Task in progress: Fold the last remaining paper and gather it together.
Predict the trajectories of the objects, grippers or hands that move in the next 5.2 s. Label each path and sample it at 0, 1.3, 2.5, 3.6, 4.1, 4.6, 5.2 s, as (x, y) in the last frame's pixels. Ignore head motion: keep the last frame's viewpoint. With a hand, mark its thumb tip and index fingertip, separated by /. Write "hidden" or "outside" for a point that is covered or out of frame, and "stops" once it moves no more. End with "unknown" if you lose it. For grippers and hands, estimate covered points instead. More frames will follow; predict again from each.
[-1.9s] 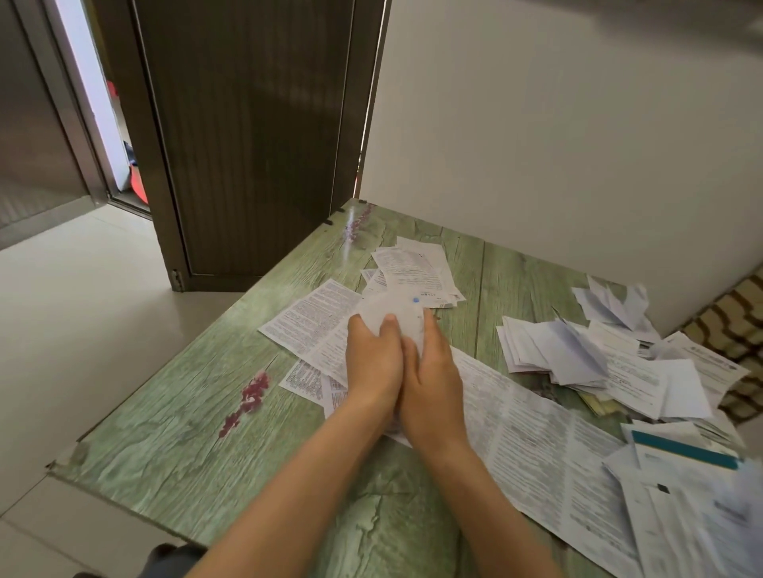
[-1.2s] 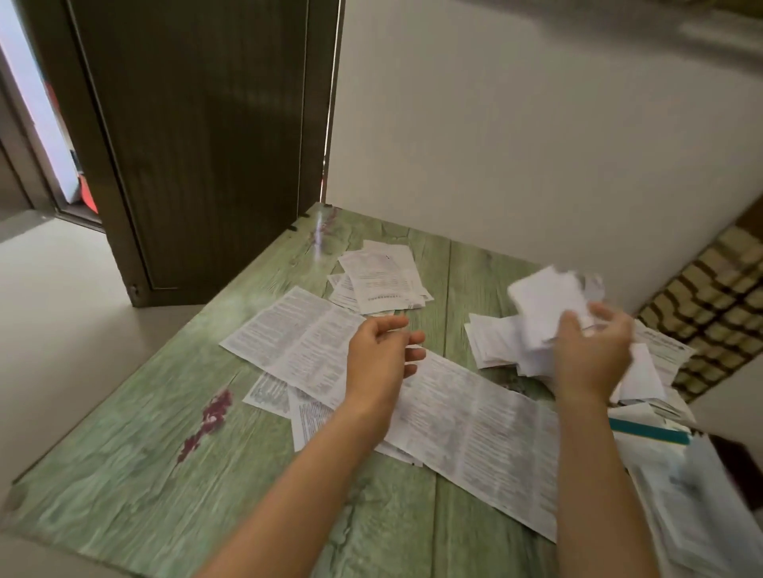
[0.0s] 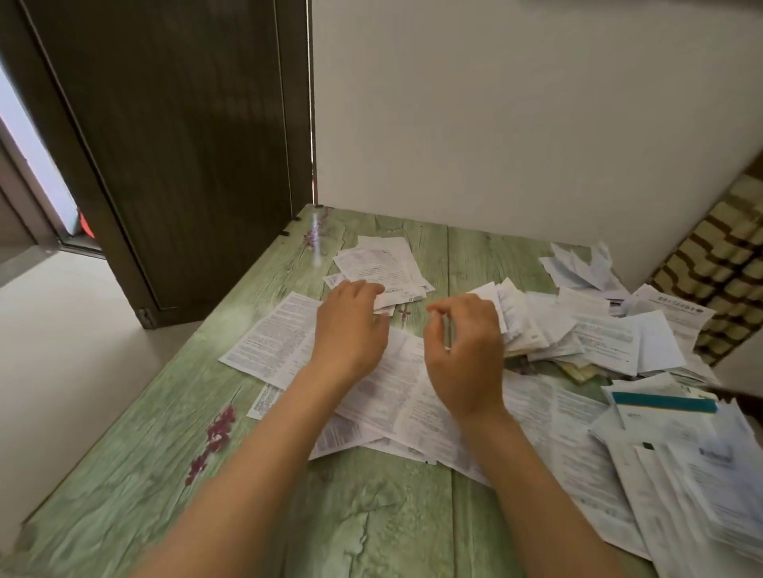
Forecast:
small white leaflet with dense print: (379, 272) (338, 229) (361, 259) (355, 269) (350, 283) stops
left hand: (383, 303)/(378, 274) (303, 241)/(315, 231) (355, 274)/(366, 255) (322, 230)/(378, 252) (360, 289)/(373, 275) (363, 280)/(374, 282) (358, 282)/(368, 287)
right hand: (438, 309)/(428, 309) (364, 257)/(381, 237) (366, 264)/(438, 244) (375, 295)/(368, 260) (366, 275)/(376, 259) (369, 268)/(364, 275) (365, 277)/(359, 277)

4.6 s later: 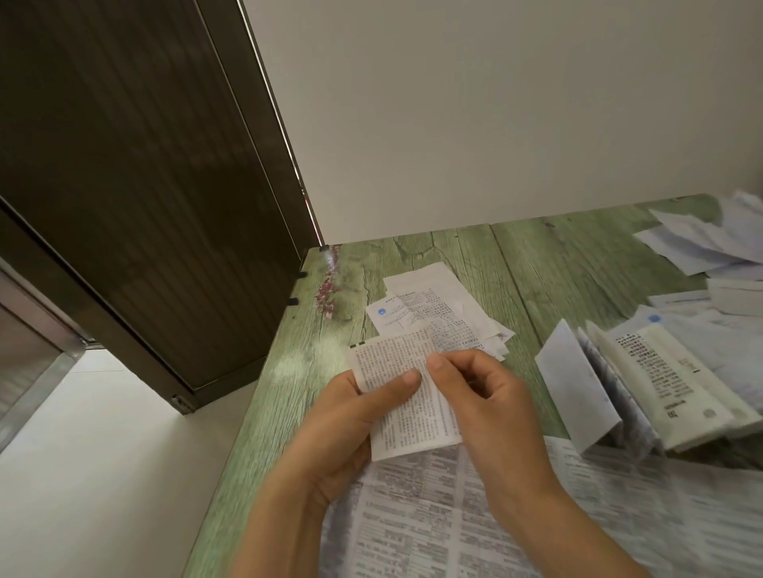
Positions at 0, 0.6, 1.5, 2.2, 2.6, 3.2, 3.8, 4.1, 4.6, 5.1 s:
small white leaflet with dense print: (404, 393) (398, 389) (417, 387) (425, 371) (328, 361) (346, 364) (315, 342) stops
white leaflet with blue logo: (423, 318) (423, 318) (423, 318) (423, 318) (423, 318) (438, 331) (392, 310) (393, 316) (401, 367) (422, 398)
left hand: (423, 382)/(435, 368) (415, 384)/(429, 377) (409, 359)/(431, 368) (408, 363)/(408, 359) (306, 355)/(288, 341) (332, 353)/(335, 339) (346, 304)/(412, 294) (394, 338)/(413, 324) (385, 380)/(398, 356) (357, 359)/(388, 358)
right hand: (425, 355)/(420, 369) (421, 368)/(415, 374) (453, 374)/(431, 381) (439, 349)/(440, 371) (408, 394)/(429, 327) (435, 381)/(433, 369) (433, 362)/(410, 339) (429, 403)/(397, 341) (423, 363)/(428, 322) (452, 373)/(442, 378)

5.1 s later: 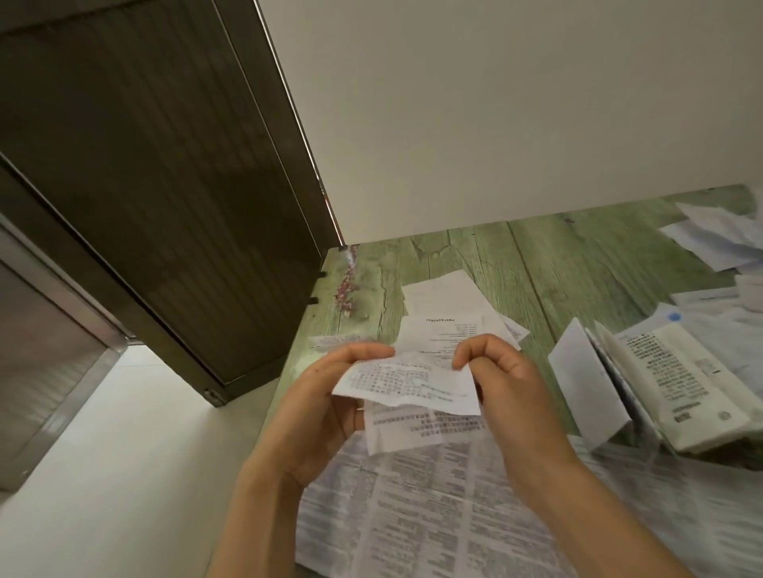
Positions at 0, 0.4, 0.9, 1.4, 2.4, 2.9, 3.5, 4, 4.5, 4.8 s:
white leaflet with blue logo: (414, 393) (410, 359) (416, 358) (386, 396) (327, 404) (402, 373) (415, 367) (415, 366) (426, 355) (425, 356)
left hand: (369, 356)/(399, 355) (383, 339)/(408, 357) (386, 352)/(410, 345) (380, 339)/(388, 349) (328, 330)/(334, 344) (359, 307)/(381, 341) (372, 324)/(404, 333) (416, 352)/(416, 347) (404, 387)/(417, 310) (412, 379)/(416, 319)
right hand: (463, 371)/(451, 376) (443, 368)/(427, 364) (441, 359)/(425, 340) (444, 362)/(412, 369) (437, 358)/(424, 372) (434, 344)/(430, 351) (457, 367)/(444, 369) (436, 334)/(427, 345) (446, 341)/(442, 327) (452, 336)/(436, 333)

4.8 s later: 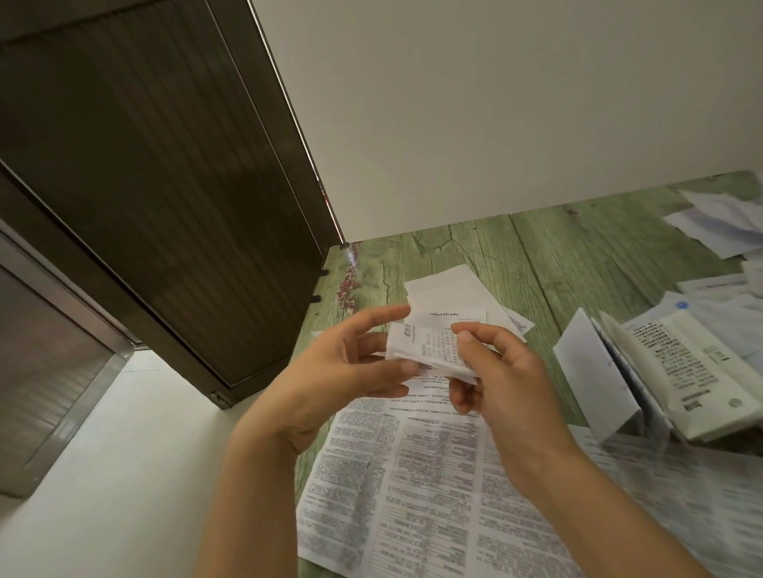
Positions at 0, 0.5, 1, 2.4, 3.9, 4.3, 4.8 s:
white leaflet with blue logo: (429, 349) (425, 334) (437, 343) (445, 380) (397, 414) (437, 342) (425, 363)
left hand: (417, 373)/(419, 314) (401, 343)/(403, 344) (418, 328)/(428, 335) (422, 342)/(426, 343) (385, 308)/(385, 324) (421, 338)/(435, 340) (400, 337)/(420, 334)
right hand: (456, 330)/(440, 328) (462, 322)/(448, 360) (451, 321)/(451, 354) (456, 329)/(456, 341) (402, 373)/(410, 391) (457, 337)/(450, 332) (447, 344)/(440, 337)

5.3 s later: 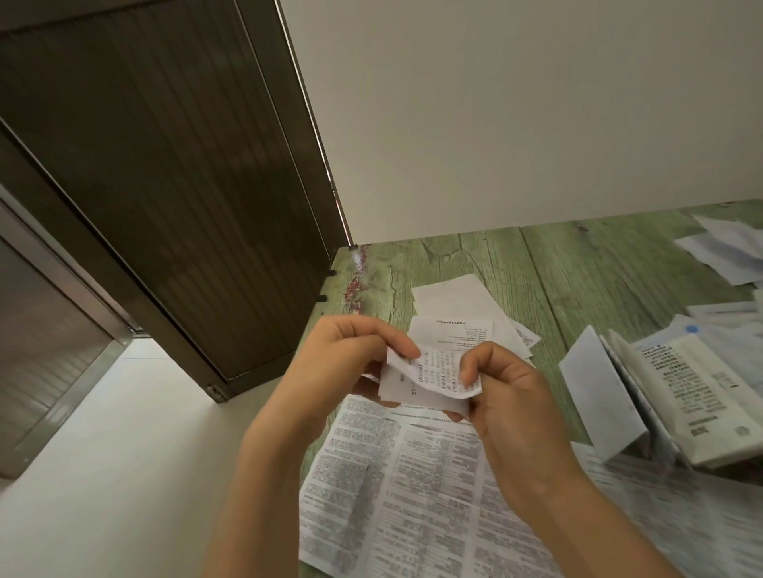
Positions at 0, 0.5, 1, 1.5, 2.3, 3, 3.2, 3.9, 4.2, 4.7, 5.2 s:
white leaflet with blue logo: (429, 378) (429, 372) (428, 372) (439, 357) (438, 346) (439, 340) (438, 336) (445, 358) (450, 362) (450, 366) (424, 371)
left hand: (381, 348)/(416, 368) (427, 362)/(428, 363) (433, 381)/(427, 362) (438, 380)/(437, 371) (418, 344)/(428, 328) (420, 326)/(430, 339) (419, 321)/(433, 334) (440, 335)/(439, 357) (453, 335)/(454, 349) (449, 341)/(450, 358) (407, 341)/(400, 348)
right hand: (461, 390)/(462, 395) (467, 356)/(443, 352) (436, 359)/(434, 354) (457, 346)/(450, 346) (455, 344)/(443, 326) (451, 343)/(441, 327) (448, 345)/(429, 339) (458, 333)/(441, 330) (457, 338)/(450, 338) (468, 330)/(450, 317) (426, 346)/(442, 324)

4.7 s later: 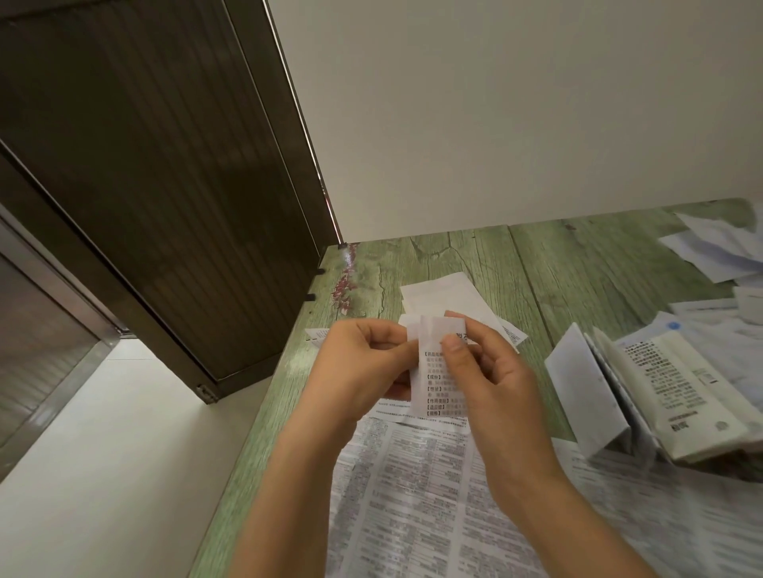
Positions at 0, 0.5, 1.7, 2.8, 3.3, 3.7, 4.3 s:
white leaflet with blue logo: (435, 365) (409, 370) (445, 345) (434, 350) (446, 321) (411, 356) (425, 373)
left hand: (435, 339)/(435, 356) (392, 340)/(386, 347) (455, 385)/(457, 356) (393, 369)/(422, 356) (433, 347)/(439, 345) (392, 355)/(404, 353) (386, 351)/(410, 357)
right hand: (453, 328)/(435, 315) (410, 344)/(427, 322) (494, 321)/(474, 340) (477, 327)/(464, 356) (494, 323)/(482, 352) (425, 364)/(408, 358) (445, 367)/(431, 358)

